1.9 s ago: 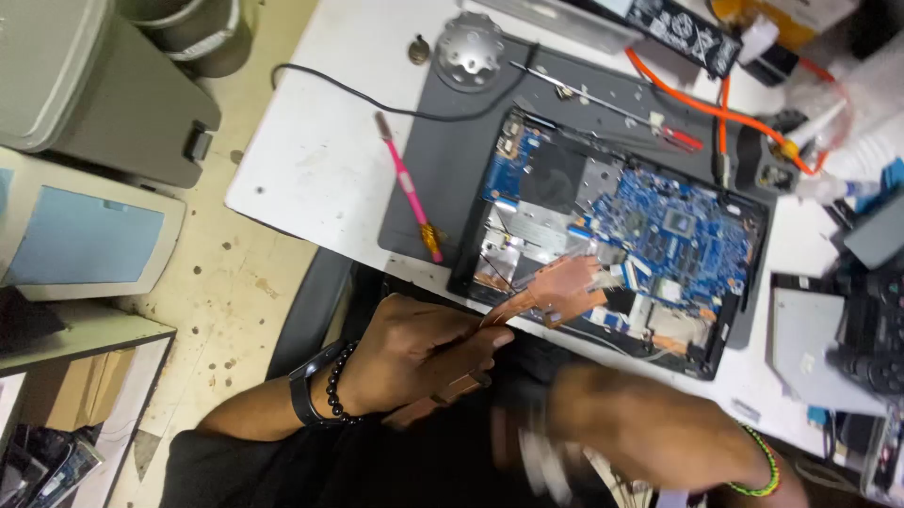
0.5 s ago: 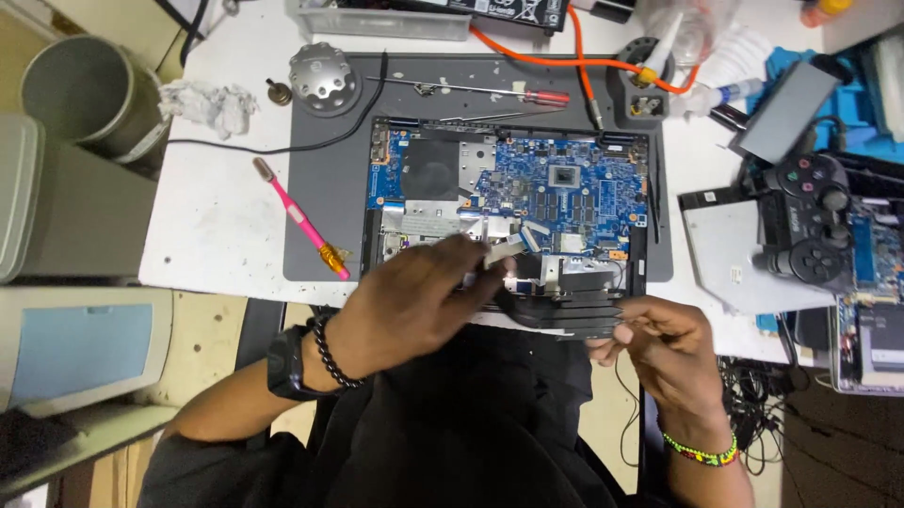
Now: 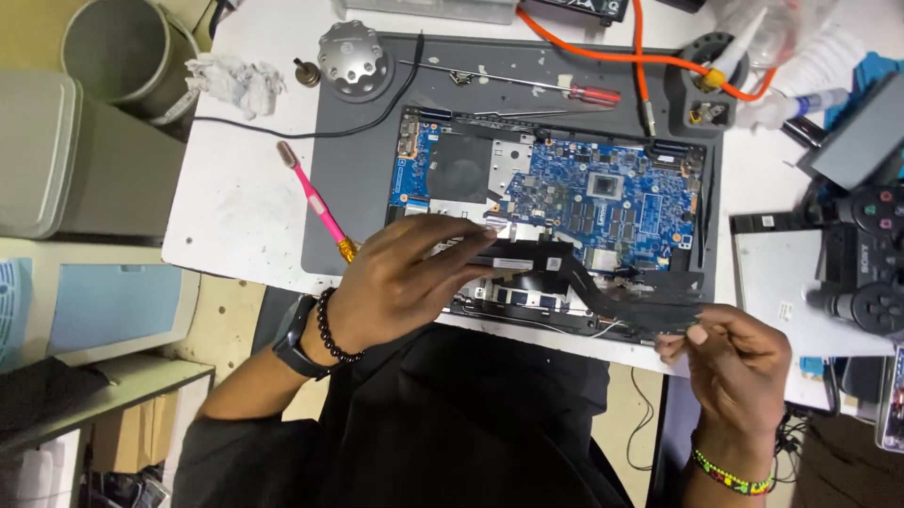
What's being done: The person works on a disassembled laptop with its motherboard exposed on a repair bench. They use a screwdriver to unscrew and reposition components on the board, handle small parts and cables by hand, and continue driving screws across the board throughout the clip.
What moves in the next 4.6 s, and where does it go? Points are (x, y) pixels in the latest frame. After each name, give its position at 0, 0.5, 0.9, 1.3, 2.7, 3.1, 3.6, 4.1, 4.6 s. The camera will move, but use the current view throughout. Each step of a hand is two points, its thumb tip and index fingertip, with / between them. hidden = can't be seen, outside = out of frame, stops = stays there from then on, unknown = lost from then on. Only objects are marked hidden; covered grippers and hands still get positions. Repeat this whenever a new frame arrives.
black and copper laptop heatsink: (576, 277) (572, 183) (550, 185) (544, 192) stops
left hand: (477, 269)/(486, 238) (485, 157)/(505, 131) (481, 134)/(490, 108) (473, 120)/(479, 104) (464, 121)/(472, 105) stops
right hand: (694, 331)/(689, 315) (673, 225)/(699, 185) (637, 209)/(663, 151) (621, 218)/(652, 167) (618, 212)/(629, 189) stops

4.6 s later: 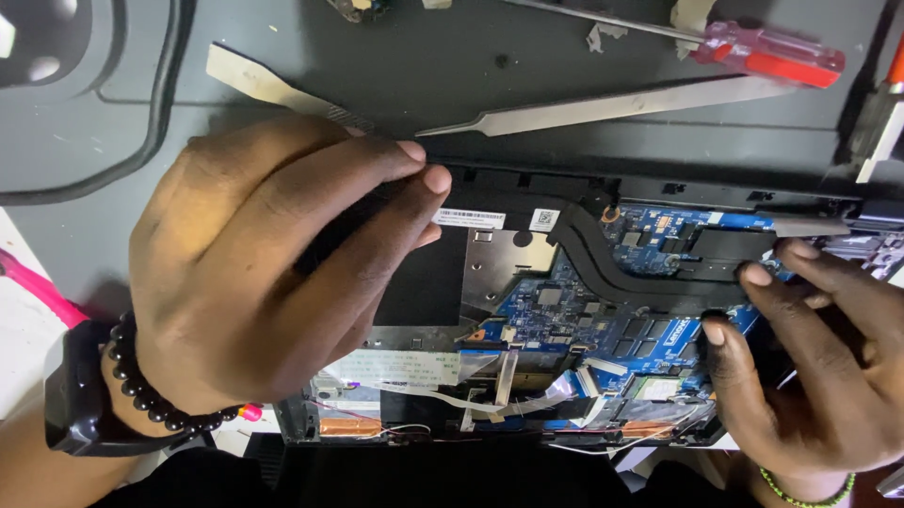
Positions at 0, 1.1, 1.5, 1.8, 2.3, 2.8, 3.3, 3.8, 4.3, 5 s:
black and copper laptop heatsink: (582, 243) (582, 241) (586, 232) (588, 232) (603, 251) (610, 246) stops
long red-handled screwdriver: (579, 14) (579, 14) (579, 14) (579, 14) (579, 14) (579, 14) (579, 14) (579, 14) (582, 38) outside
small magnet with a cluster of screws: (359, 7) (359, 7) (359, 7) (359, 7) (359, 7) (359, 7) (359, 7) (359, 7) outside (584, 254)
left hand: (419, 188)/(437, 165) (418, 191)/(436, 167) (482, 275)/(449, 180) (483, 291)/(460, 205) (482, 316)/(489, 267) (472, 462)/(496, 469) (277, 418)/outside (394, 239)/(352, 184) (286, 256)/(326, 199) (508, 444)/outside
right hand: (720, 320)/(762, 278) (719, 318)/(766, 277) (894, 323)/(871, 313) (884, 335)/(872, 326) outside outside outside outside (899, 146)/(885, 88) outside

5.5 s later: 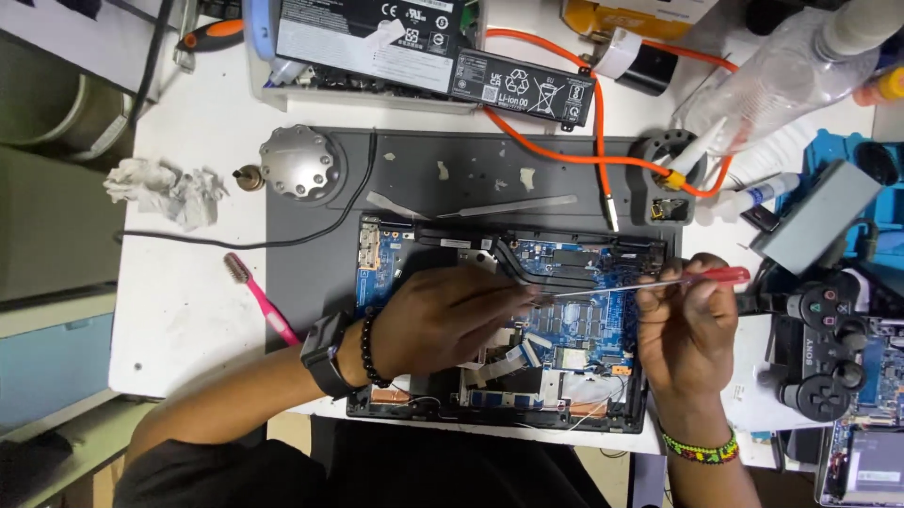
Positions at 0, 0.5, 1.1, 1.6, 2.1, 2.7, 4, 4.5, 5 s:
long red-handled screwdriver: (636, 286) (622, 286) (641, 298) (626, 321) (631, 316) (633, 327) hidden (661, 355) (653, 345)
small magnet with a cluster of screws: (541, 299) (532, 292) (535, 298) (520, 315) (519, 297) (510, 285) hidden (586, 326) (563, 330)
left hand: (509, 314)/(531, 293) (515, 306)/(515, 282) (523, 326)/(512, 295) (521, 328)/(512, 323) (508, 321)/(505, 311) (501, 306)/(500, 296) (459, 259)/(468, 249) (464, 264)/(472, 253) (477, 287)/(480, 286)
right hand: (702, 285)/(693, 271) (683, 300)/(705, 272) (726, 305)/(740, 287) (701, 337)/(705, 342) (713, 344)/(718, 326) (695, 351)/(709, 349) unknown

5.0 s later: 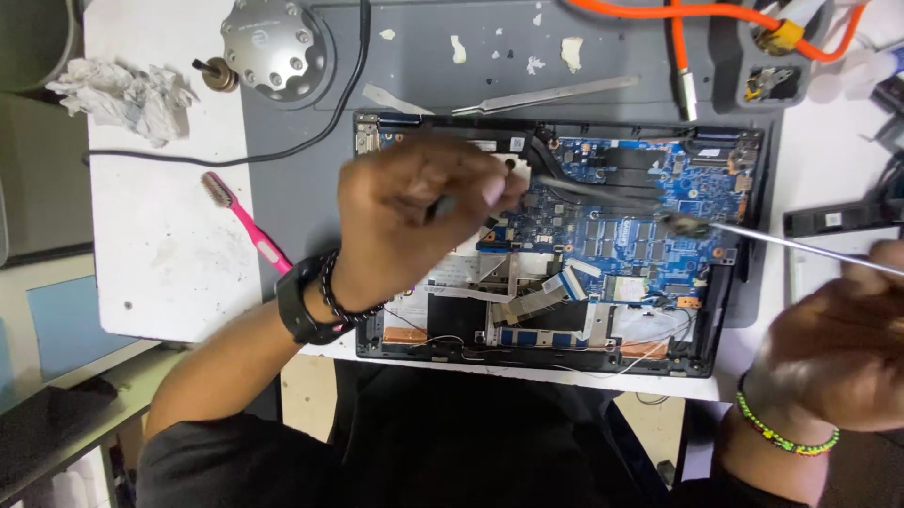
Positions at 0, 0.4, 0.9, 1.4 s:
long red-handled screwdriver: (735, 271) (734, 251) (723, 257) (733, 259)
small magnet with a cluster of screws: (616, 254) (583, 249) (588, 259) hidden
left hand: (499, 186)/(504, 183) (559, 294)/(569, 276) (560, 293)/(556, 277) (555, 291)/(542, 279)

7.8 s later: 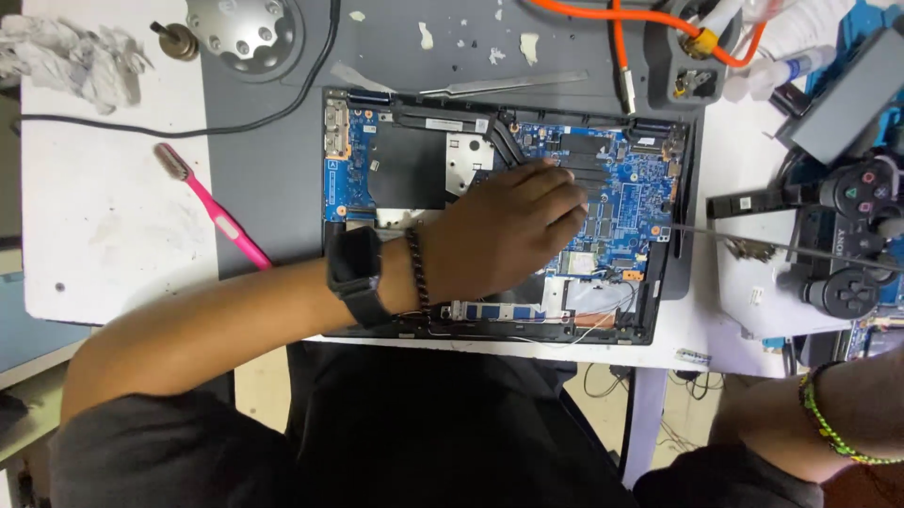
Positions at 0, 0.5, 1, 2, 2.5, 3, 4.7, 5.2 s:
long red-handled screwdriver: hidden hidden (673, 219) (641, 215) (646, 211) (689, 195) (730, 217) (745, 200)
small magnet with a cluster of screws: hidden hidden (585, 239) (543, 228) (548, 227) (610, 203) (646, 221) (649, 207)
left hand: (565, 234)/(578, 214) (438, 125)/(445, 109) (402, 144)/(404, 133) (407, 224)/(413, 215) (396, 203)/(408, 217) (412, 189)/(414, 192) (408, 220)/(410, 207) (419, 206)/(418, 212)

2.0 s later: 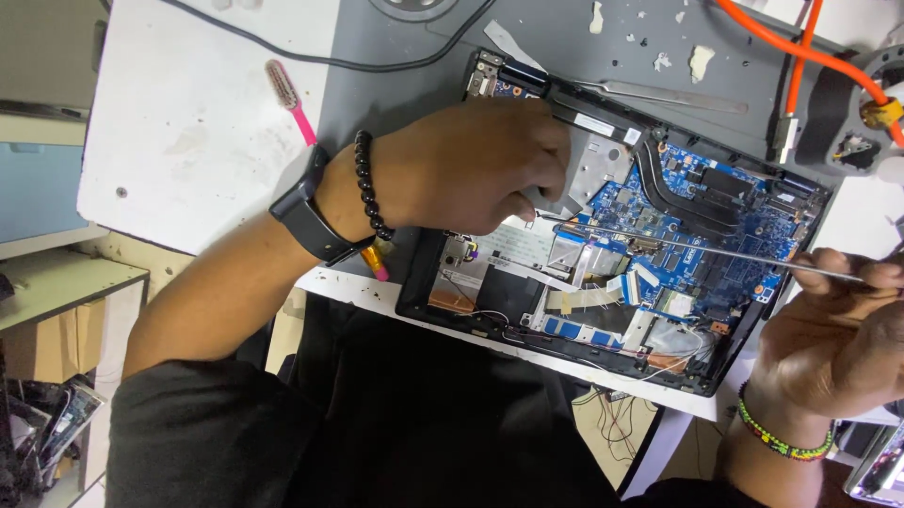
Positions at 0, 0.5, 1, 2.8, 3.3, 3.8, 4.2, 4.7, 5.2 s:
long red-handled screwdriver: (763, 260) (772, 258) (816, 252) (862, 287) (874, 272) outside outside outside outside
small magnet with a cluster of screws: (643, 244) (650, 244) (720, 236) (761, 266) (761, 252) (792, 240) (789, 237) (754, 241) (794, 272)
left hand: (532, 209)/(542, 201) (532, 185)/(542, 204) (605, 184)/(600, 186) (548, 208)/(553, 195) (557, 195)/(554, 201) (556, 175)/(569, 198) (556, 179)/(570, 188) (669, 249)/(684, 244) (778, 280)/(785, 290)
right hand: (897, 310)/(886, 280) outside outside outside/(889, 359) outside outside outside outside outside

